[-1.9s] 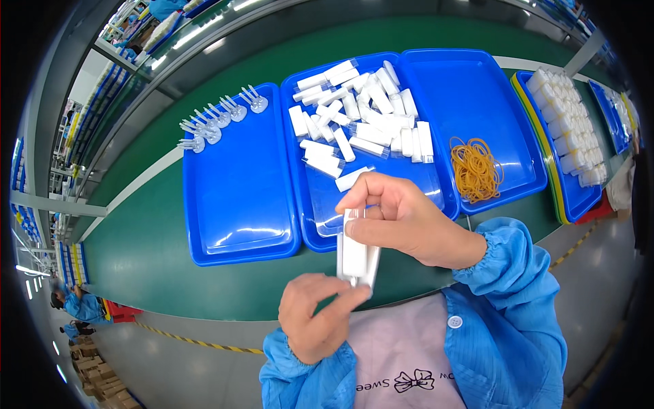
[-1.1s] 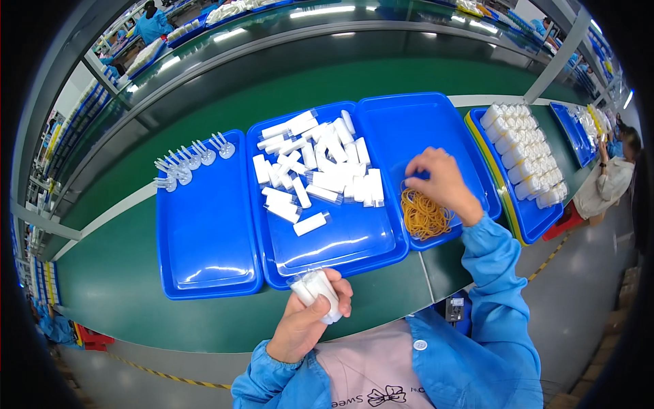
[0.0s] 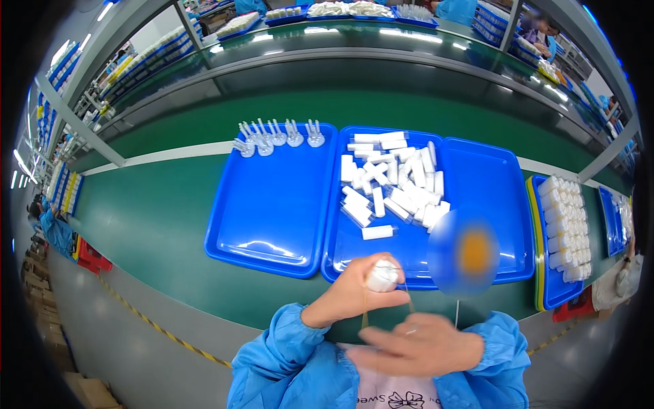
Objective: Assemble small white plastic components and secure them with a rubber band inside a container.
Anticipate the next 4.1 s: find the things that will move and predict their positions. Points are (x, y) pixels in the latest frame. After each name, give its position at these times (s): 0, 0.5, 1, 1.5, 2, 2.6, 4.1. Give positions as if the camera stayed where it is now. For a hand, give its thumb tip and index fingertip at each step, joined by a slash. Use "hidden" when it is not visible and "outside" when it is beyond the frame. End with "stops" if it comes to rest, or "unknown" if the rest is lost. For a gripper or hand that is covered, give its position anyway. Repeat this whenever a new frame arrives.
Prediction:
bundle of white tubes on a base: (383, 276) (342, 277) (347, 284) (377, 288) (378, 307) (549, 288) hidden
yellow rubber band: (388, 304) (404, 290) (389, 280) (370, 286) (384, 305) (551, 293) hidden
left hand: (402, 296)/(396, 278) (333, 275)/(361, 273) (322, 247)/(376, 260) (341, 265)/(381, 239) (333, 256)/(380, 234) (290, 242)/(323, 230) (291, 159)/(290, 148)
right hand: (393, 342)/(370, 334) (472, 304)/(465, 263) (439, 288)/(431, 242) (378, 305)/(378, 285) (368, 321)/(373, 281) (543, 305)/(554, 287) (483, 260)/(490, 235)

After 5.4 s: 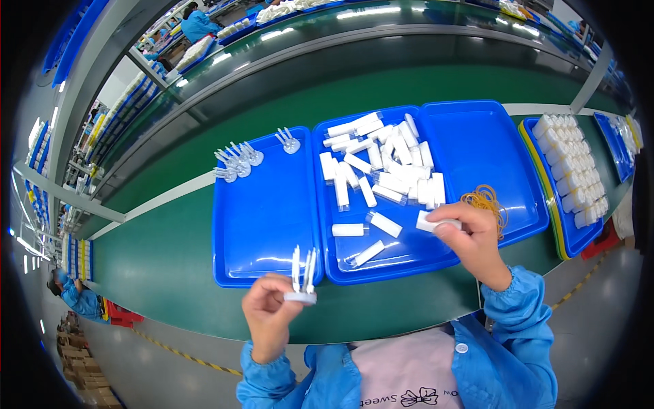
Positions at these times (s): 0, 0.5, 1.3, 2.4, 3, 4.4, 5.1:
gray pronged base: (300, 296) (383, 320) (396, 313) (370, 296) (370, 298) (313, 277) (356, 288)
white plastic tube: (435, 222) (450, 248) (418, 288) (383, 272) (384, 276) (325, 253) (369, 265)
white plastic tube: (384, 224) (384, 224) (384, 224) (388, 222) (388, 234) (315, 249) (359, 262)
white plastic tube: (368, 253) (368, 253) (368, 253) (368, 253) (368, 253) (356, 263) (371, 224)
left hand: (297, 292)/(287, 288) (380, 322)/(380, 308) (393, 315)/(394, 303) (367, 296)/(367, 292) (367, 299)/(368, 291) (312, 280)/(303, 270) (353, 291)/(356, 281)
right hand: (434, 228)/(429, 208) (459, 232)/(450, 236) (423, 267)/(422, 271) (396, 207)/(392, 195) (393, 218)/(388, 205) (367, 260)/(359, 251) (377, 203)/(372, 192)

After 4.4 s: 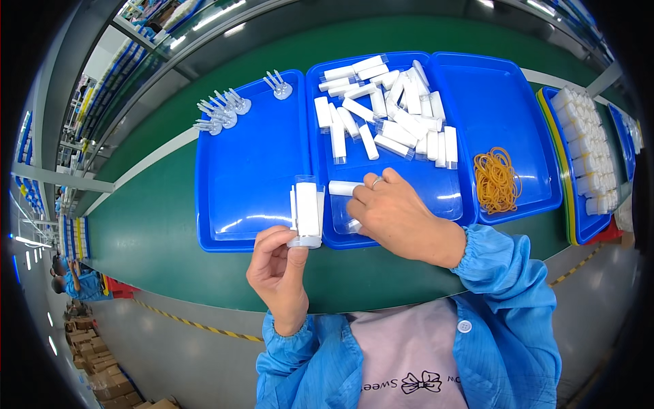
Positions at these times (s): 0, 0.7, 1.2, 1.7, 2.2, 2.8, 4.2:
gray pronged base: (305, 242) (355, 257) (356, 263) (336, 251) (313, 248) (363, 271) (372, 293)
white plastic tube: (319, 213) (371, 228) (376, 235) (359, 224) (369, 233) (381, 243) hidden
white plastic tube: (307, 208) (358, 224) hidden hidden hidden hidden hidden
white plastic tube: (355, 224) (375, 179) (375, 194) (341, 217) (320, 217) (357, 234) hidden
white plastic tube: (344, 188) (344, 188) (344, 188) (344, 188) (376, 154) (380, 190) hidden
left hand: (304, 245)/(292, 233) (350, 258)/(355, 247) (350, 263)/(358, 254) (330, 248)/(320, 237) (307, 248)/(303, 237) (353, 272)/(366, 267) (338, 272)/(374, 258)
right hand: (366, 220)/(358, 210) (383, 155)/(377, 141) (378, 171)/(373, 160) (361, 202)/(350, 176) (387, 161)/(383, 145) (383, 169)/(373, 158) (513, 153)/(515, 151)

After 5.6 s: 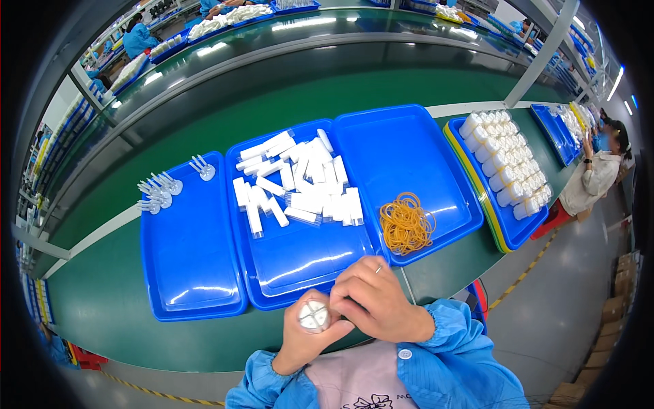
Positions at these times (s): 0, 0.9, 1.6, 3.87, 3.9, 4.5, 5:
gray pronged base: hidden (286, 336) (327, 301) hidden hidden hidden hidden
gray pronged base: (206, 171) (206, 171) (206, 171) (191, 224) (200, 227) (240, 330) (254, 333)
yellow rubber band: hidden (326, 328) (353, 297) hidden hidden hidden hidden
white plastic tube: hidden hidden hidden hidden hidden (278, 242) (264, 270)
left hand: (352, 328)/(334, 300) (259, 322)/(276, 309) (324, 323)/(314, 283) (186, 236)/(181, 234) (196, 237)/(190, 234) (250, 329)/(239, 323) (265, 331)/(253, 323)
right hand: (344, 300)/(344, 291) (393, 321)/(354, 312) (366, 310)/(362, 285) (448, 205)/(455, 181) (423, 207)/(427, 179) (308, 278)/(283, 252) (348, 251)/(332, 246)

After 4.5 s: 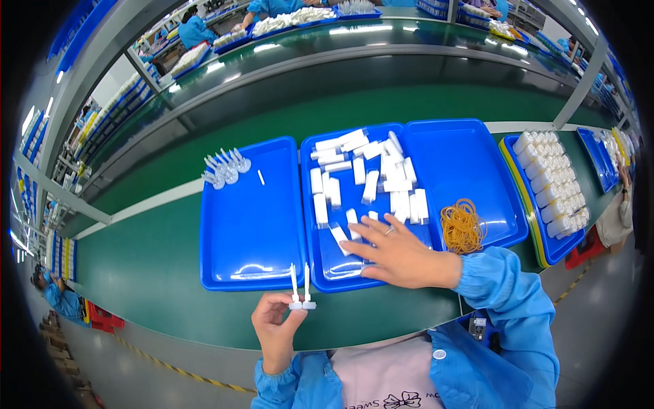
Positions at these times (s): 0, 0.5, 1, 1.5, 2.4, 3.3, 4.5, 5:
gray pronged base: (301, 304) (316, 308) (343, 313) (364, 321) (377, 312) (342, 298) (313, 294) (324, 298)
white plastic tube: hidden hidden (408, 246) (427, 247) (411, 267) (353, 279) (321, 272) (332, 275)
white plastic tube: hidden (369, 230) (369, 230) (369, 230) (369, 230) (388, 219) hidden (320, 274)
white plastic tube: (354, 224) (343, 244) (343, 244) (343, 244) (343, 244) (343, 244) (340, 251) (369, 210)
left hand: (304, 309)/(294, 301) (320, 311)/(310, 301) (347, 318)/(339, 308) (366, 326)/(362, 314) (377, 317)/(377, 306) (339, 302)/(338, 297) (312, 296)/(307, 288) (319, 301)/(317, 293)
right hand: (367, 266)/(348, 239) (407, 245)/(393, 240) (406, 246)/(402, 225) (434, 235)/(429, 233) (414, 245)/(409, 256) (387, 220)/(384, 195) (355, 250)/(344, 242) (348, 218)/(344, 205)

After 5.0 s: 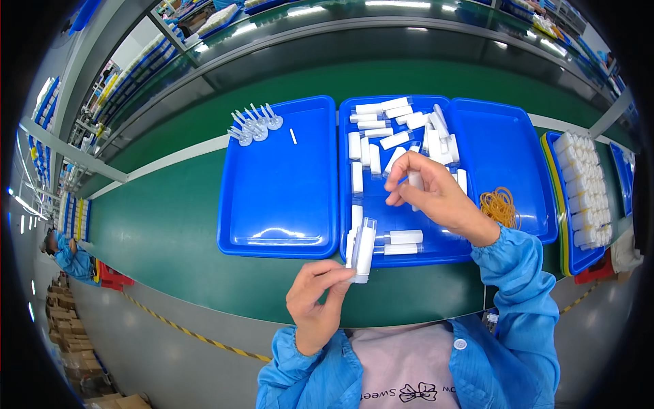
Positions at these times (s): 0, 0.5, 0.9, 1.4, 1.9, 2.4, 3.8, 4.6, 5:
gray pronged base: (356, 277) (353, 280) (329, 277) (270, 218) (273, 239) stops
white plastic tube: (365, 251) (368, 255) (351, 255) (272, 203) (265, 232) stops
white plastic tube: (416, 184) (400, 216) (399, 197) (423, 177) (431, 177) (444, 186) (465, 198) stops
small white pin: (293, 136) (293, 136) (293, 136) (293, 136) (293, 136) (293, 136) (250, 241) (256, 237) (259, 237)
left hand: (347, 278)/(347, 269) (347, 278)/(345, 270) (321, 271)/(318, 268) (268, 227)/(266, 220) (243, 244)/(233, 231) (297, 127)/(282, 127) (248, 236)/(248, 229) (260, 234)/(254, 229) (263, 235)/(256, 232)
right hand: (390, 190)/(386, 175) (378, 224)/(380, 226) (415, 164)/(410, 177) (430, 158)/(414, 158) (436, 157)/(423, 158) (449, 163)/(435, 165) (466, 177)/(457, 178) stops

